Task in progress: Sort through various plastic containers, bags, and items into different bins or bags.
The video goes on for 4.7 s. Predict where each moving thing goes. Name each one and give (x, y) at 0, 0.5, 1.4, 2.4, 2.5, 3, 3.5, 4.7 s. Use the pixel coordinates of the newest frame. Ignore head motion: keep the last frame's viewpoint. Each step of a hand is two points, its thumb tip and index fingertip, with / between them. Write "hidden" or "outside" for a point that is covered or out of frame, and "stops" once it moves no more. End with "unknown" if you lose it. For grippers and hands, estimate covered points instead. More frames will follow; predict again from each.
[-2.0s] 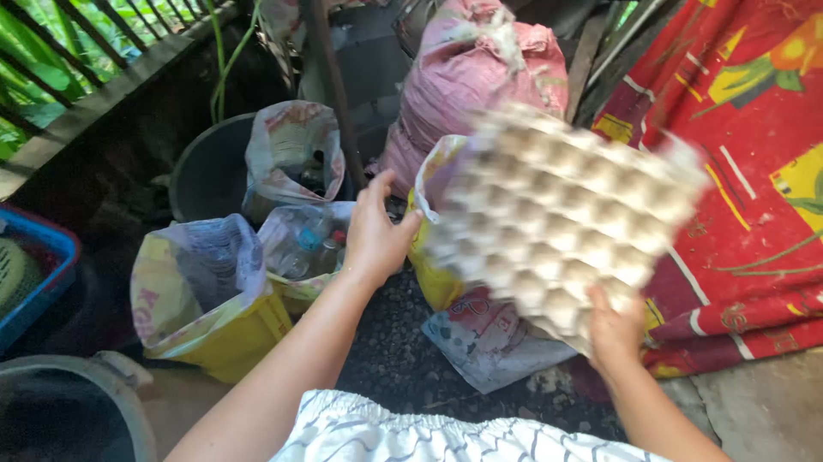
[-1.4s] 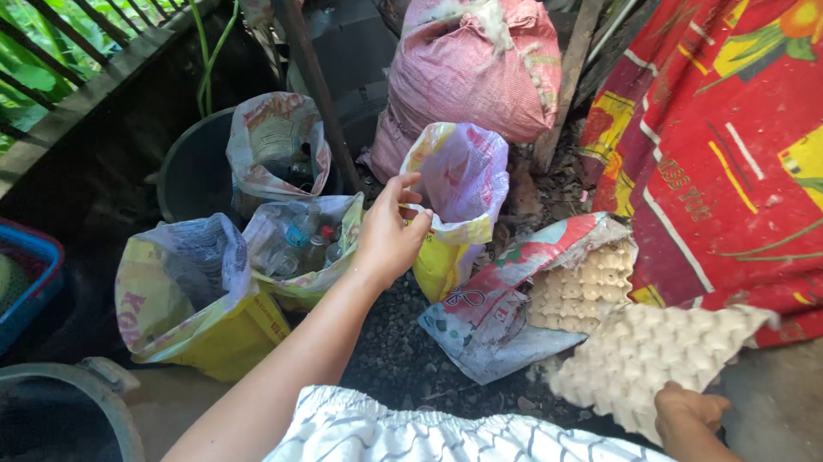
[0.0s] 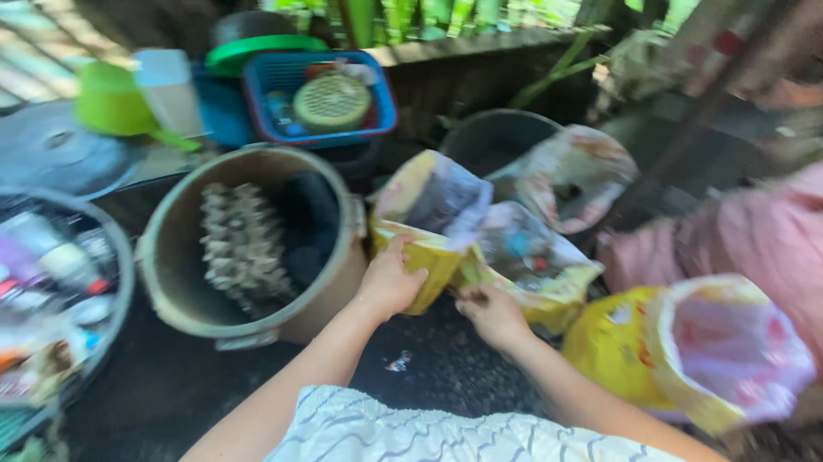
stack of grey egg cartons: (247, 246) (247, 246) (245, 238) (248, 233) stops
left hand: (423, 273)/(407, 238) (265, 171)/(240, 140) (261, 275)/(252, 247) (257, 296)/(247, 277) (246, 276)/(222, 259) (147, 241)/(112, 214) (59, 352)/(17, 312) outside
right hand: (461, 307)/(468, 299) (294, 191)/(291, 180) (250, 262)/(253, 258) (223, 264)/(224, 263) (221, 266)/(222, 264) (236, 248)/(237, 247) (182, 268)/(184, 266) (116, 278)/(122, 277)

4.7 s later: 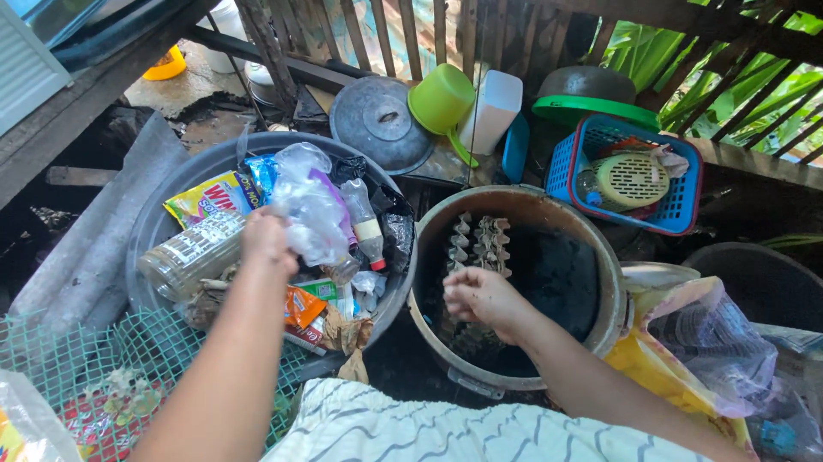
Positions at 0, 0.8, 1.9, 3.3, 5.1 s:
crumpled clear plastic bag: (309, 208) (523, 218) (669, 280) (539, 258) (667, 374)
yellow printed plastic rice bag: (28, 424) (28, 424) hidden (205, 295) hidden
left hand: (284, 211)/(278, 204) (490, 271)/(497, 259) (647, 328)/(633, 255) (340, 281)/(302, 230) unknown
right hand: (450, 290)/(447, 287) (559, 189)/(478, 185) (611, 267)/(568, 251) (510, 262)/(503, 257) (597, 326)/(580, 322)

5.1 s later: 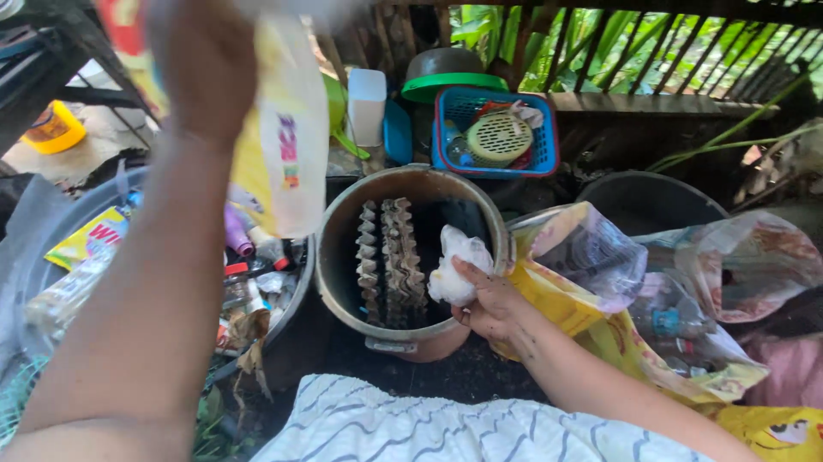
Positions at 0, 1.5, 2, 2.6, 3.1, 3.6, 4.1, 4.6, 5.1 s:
crumpled clear plastic bag: (459, 267) (583, 292) (537, 312) (576, 333) (616, 289) (612, 317) (650, 310) (597, 367) (731, 361)
yellow printed plastic rice bag: hidden (486, 265) (466, 276) (482, 261) (510, 276) (500, 272) (491, 228) (504, 227) (547, 249)
right hand: (461, 260)/(456, 263) (554, 209)/(557, 196) (532, 226)/(522, 219) (571, 230)/(534, 231) (614, 207)/(575, 201) (617, 219)/(580, 220) (602, 230)/(628, 198) (532, 294)/(548, 222) (695, 274)/(716, 270)

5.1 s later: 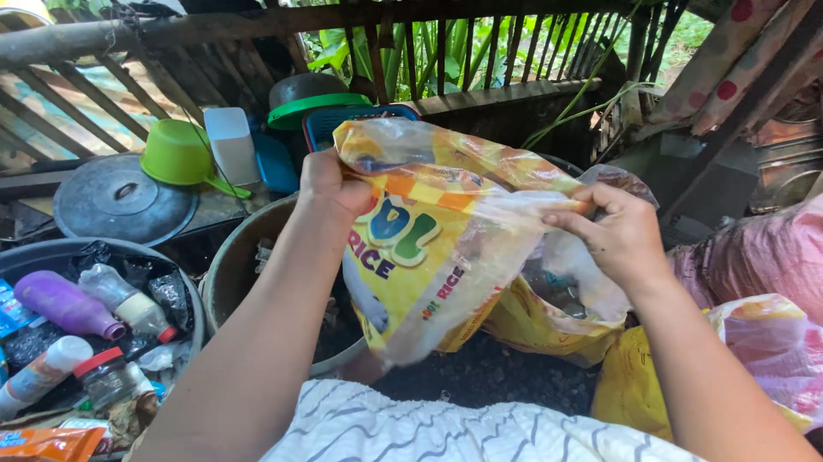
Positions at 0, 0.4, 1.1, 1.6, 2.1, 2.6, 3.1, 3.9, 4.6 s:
crumpled clear plastic bag: (592, 280) (636, 263) (580, 246) (552, 235) (587, 259) (646, 258) (694, 223) (504, 217) hidden
yellow printed plastic rice bag: (437, 231) (447, 227) (466, 261) (473, 166) (477, 203) (490, 205) (501, 193) (532, 235) (559, 277)
left hand: (347, 141)/(364, 123) (371, 128)/(391, 112) (399, 186)/(419, 195) (446, 162)/(370, 110) (386, 233)/(399, 206) (375, 225)/(399, 192) (410, 215)/(431, 184) (491, 229)/(496, 195) (501, 248)/(482, 185)
right hand: (548, 218)/(564, 211) (573, 188)/(583, 166) (533, 177)/(519, 158) (554, 119)/(548, 104) (576, 155)/(566, 138) (633, 159)/(624, 144) (698, 124)/(708, 131) (506, 238)/(495, 217) (569, 330)/(551, 315)

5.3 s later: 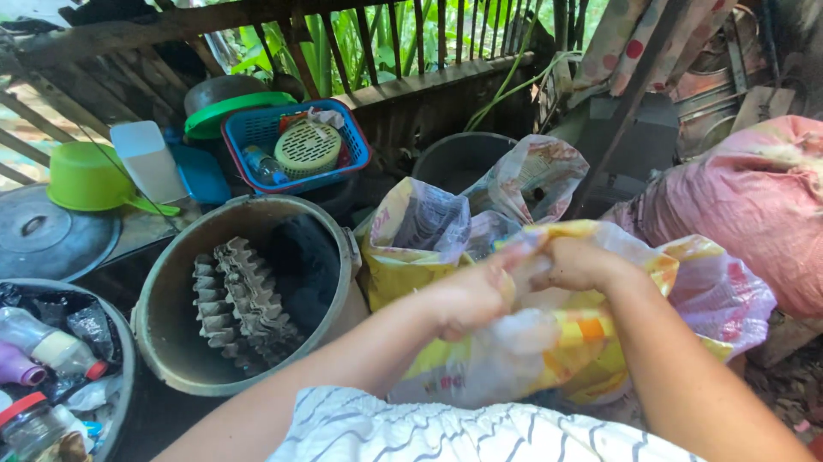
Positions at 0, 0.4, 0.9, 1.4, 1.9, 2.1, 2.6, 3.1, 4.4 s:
yellow printed plastic rice bag: (534, 321) (511, 258) (494, 285) (431, 282) (454, 277) (450, 258) (271, 118) (257, 239) (278, 217)
left hand: (512, 296)/(531, 254) (471, 238)/(482, 195) (439, 257)/(430, 239) (369, 222)/(373, 215) (395, 206)/(365, 195) (365, 165)/(353, 174) (74, 4)/(74, 13) (153, 191)/(143, 198) (217, 168)/(206, 173)
right hand: (539, 286)/(535, 263) (515, 297)/(499, 265) (514, 319)/(501, 306) (486, 328)/(479, 327) (515, 274)/(491, 271) (536, 235)/(513, 221) (383, 167)/(358, 154) (335, 238)/(320, 237) (282, 197)/(253, 147)

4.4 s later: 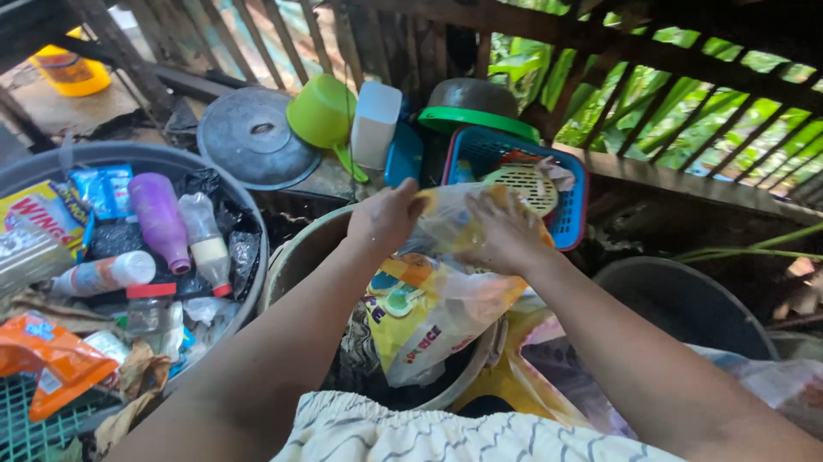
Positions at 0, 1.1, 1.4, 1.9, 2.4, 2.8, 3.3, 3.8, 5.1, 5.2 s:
yellow printed plastic rice bag: (444, 282) (471, 251) (476, 242) (471, 243) (466, 261) (452, 264) (463, 262) (473, 261) (473, 253) (473, 251)
crumpled white and red wrapper: (556, 172) (564, 179) (556, 181) (551, 173) (544, 124) (533, 166) (475, 194) hidden hidden hidden
left hand: (423, 200)/(409, 196) (422, 167)/(409, 172) (431, 167)/(416, 172) (446, 173)/(450, 131) (456, 206)/(470, 152) (442, 182)/(427, 146) (445, 164)/(435, 156) (444, 163)/(428, 164) (438, 159)/(423, 164) (438, 160)/(422, 165)
right hand: (461, 264)/(467, 194) (571, 186)/(573, 177) (563, 203)/(562, 191) (552, 192)/(560, 182) (583, 138)/(593, 129) (552, 183)/(565, 166) (498, 220)/(497, 216) (471, 261)/(460, 229) (516, 178)/(518, 162) (509, 180)/(511, 165)

